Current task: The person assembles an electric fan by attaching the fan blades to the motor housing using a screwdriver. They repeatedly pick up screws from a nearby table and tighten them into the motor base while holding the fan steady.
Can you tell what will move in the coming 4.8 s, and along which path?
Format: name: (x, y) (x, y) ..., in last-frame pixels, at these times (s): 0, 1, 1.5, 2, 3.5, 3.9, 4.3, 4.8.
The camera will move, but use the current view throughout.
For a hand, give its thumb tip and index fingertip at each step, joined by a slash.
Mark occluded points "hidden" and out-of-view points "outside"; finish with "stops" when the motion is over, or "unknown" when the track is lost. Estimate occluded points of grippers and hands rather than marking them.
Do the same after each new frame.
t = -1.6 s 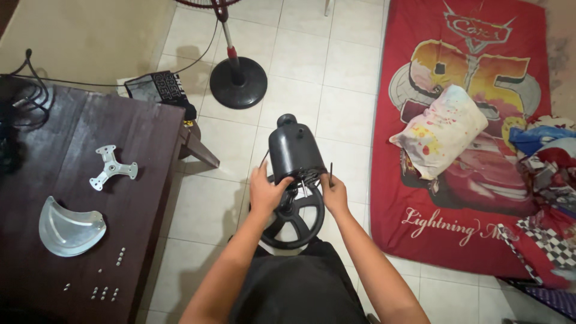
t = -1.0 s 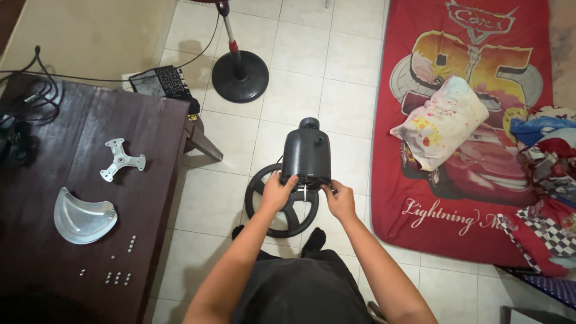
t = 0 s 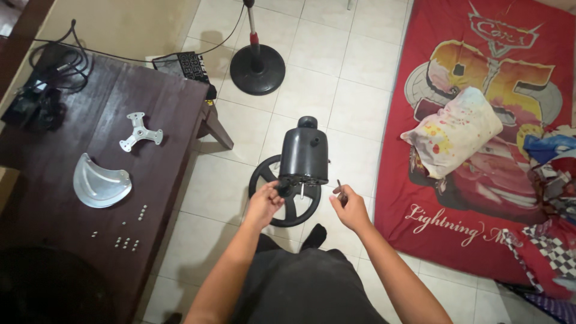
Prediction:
screwdriver with yellow handle: (342, 193) (329, 201) (326, 200) (327, 202) (146, 228) (135, 222) (132, 225) (144, 209)
black fan motor on stand with wheel-shaped base: (304, 156) (329, 148) (328, 147) (328, 148) (297, 169) stops
left hand: (272, 189)/(278, 183) (323, 171)/(330, 146) (323, 172)/(328, 146) (323, 173)/(330, 148) (114, 250)/(128, 231) (117, 244)/(104, 241) (123, 244)/(107, 241) (130, 233)/(114, 225)
right hand: (332, 198)/(336, 194) (321, 204)/(328, 189) (320, 204)/(326, 188) (321, 205)/(327, 190) (141, 238)/(146, 234) (136, 226)/(138, 223) (132, 229)/(134, 225) (142, 214)/(142, 210)

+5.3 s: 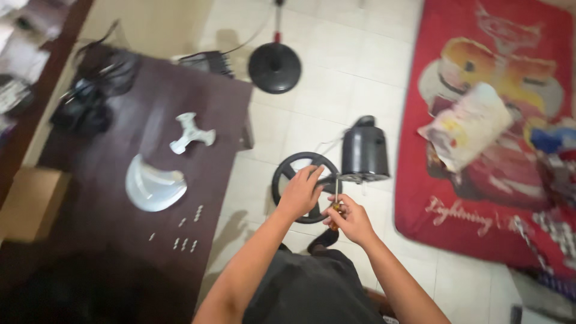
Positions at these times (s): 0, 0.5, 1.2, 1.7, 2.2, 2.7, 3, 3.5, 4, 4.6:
screwdriver with yellow handle: (336, 205) (367, 201) (369, 196) (369, 195) (367, 190) (368, 194) (368, 193) (368, 191) (363, 193) (362, 188)
black fan motor on stand with wheel-shaped base: (364, 153) (367, 146) (366, 144) (369, 143) (369, 141) (371, 138) stops
left hand: (321, 188)/(322, 168) (361, 173)/(373, 150) (360, 169)/(371, 148) (362, 168)/(373, 147) (362, 169)/(375, 146) (364, 166)/(376, 143) (363, 163)/(376, 142) (362, 163)/(375, 141) (363, 162)/(376, 140) (349, 158)/(347, 163)
right hand: (330, 209)/(329, 198) (363, 203)/(368, 187) (365, 199)/(368, 183) (364, 198)/(369, 182) (369, 189)/(361, 191) (372, 190)/(359, 196) (368, 195)/(367, 197) (369, 193)/(369, 195) (366, 191)/(361, 194) (366, 188)/(362, 191)

